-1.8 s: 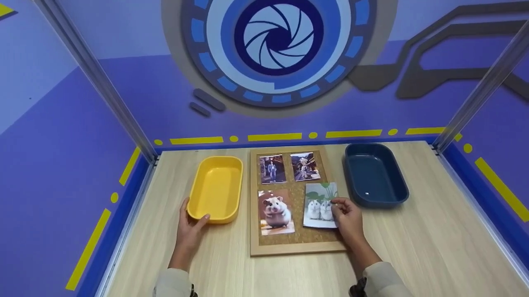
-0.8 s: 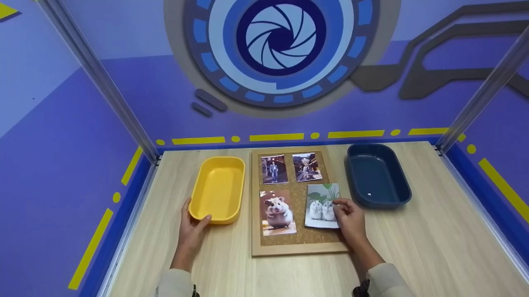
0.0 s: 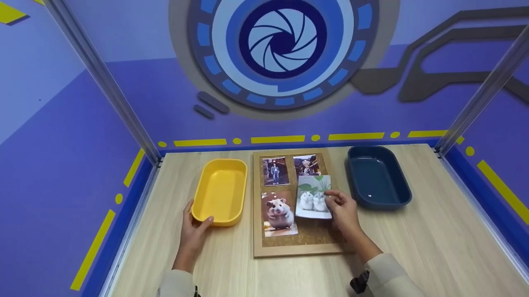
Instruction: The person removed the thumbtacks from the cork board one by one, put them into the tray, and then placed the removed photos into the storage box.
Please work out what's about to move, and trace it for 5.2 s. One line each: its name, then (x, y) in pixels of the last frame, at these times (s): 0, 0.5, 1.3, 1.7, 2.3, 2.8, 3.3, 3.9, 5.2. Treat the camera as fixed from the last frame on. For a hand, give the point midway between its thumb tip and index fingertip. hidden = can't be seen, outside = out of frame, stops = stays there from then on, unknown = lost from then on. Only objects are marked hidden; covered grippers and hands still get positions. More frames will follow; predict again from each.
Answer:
photo of two white hamsters: (313, 197) (284, 189) (245, 177) (238, 170) (230, 179) (224, 180) (219, 183) (219, 190) (221, 192)
right hand: (327, 199) (298, 193) (261, 183) (251, 176) (241, 183) (234, 186) (231, 187) (231, 189) (248, 186)

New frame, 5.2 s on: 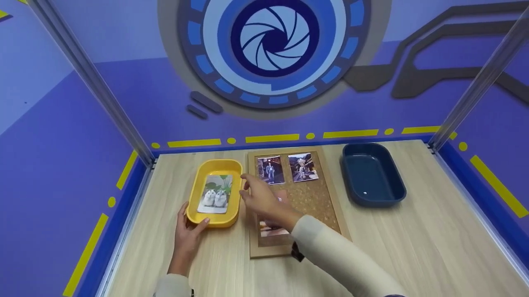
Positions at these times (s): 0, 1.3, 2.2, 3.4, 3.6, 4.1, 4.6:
left hand: (201, 212) (200, 216) (236, 228) (272, 217) stops
right hand: (243, 186) (296, 200) (292, 208) (285, 211) (284, 210) (276, 209) (274, 206)

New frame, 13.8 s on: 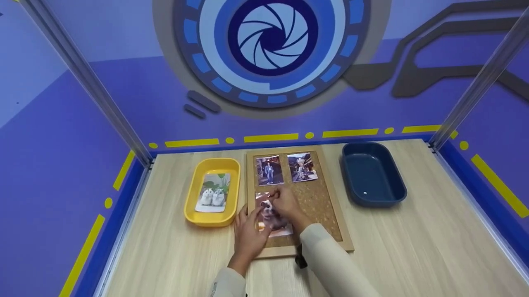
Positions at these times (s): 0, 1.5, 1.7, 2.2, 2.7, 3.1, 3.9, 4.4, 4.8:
right hand: (275, 202) (272, 201) (272, 201) (271, 200) (271, 203) (268, 203) (268, 201) (266, 204) (265, 205)

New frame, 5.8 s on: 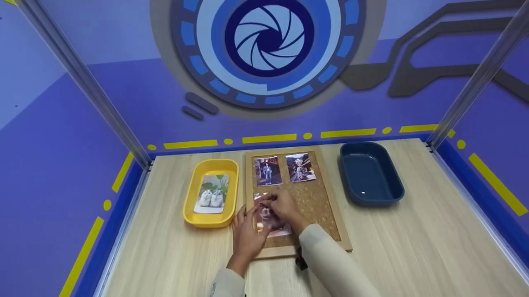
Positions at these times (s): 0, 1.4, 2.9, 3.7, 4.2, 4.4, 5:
small thumbtack: (261, 200) (263, 199) (267, 195) (283, 188) (307, 177) (323, 177) (359, 173)
right hand: (266, 204) (268, 203) (271, 198) (285, 194) (312, 182) (328, 181) (362, 176)

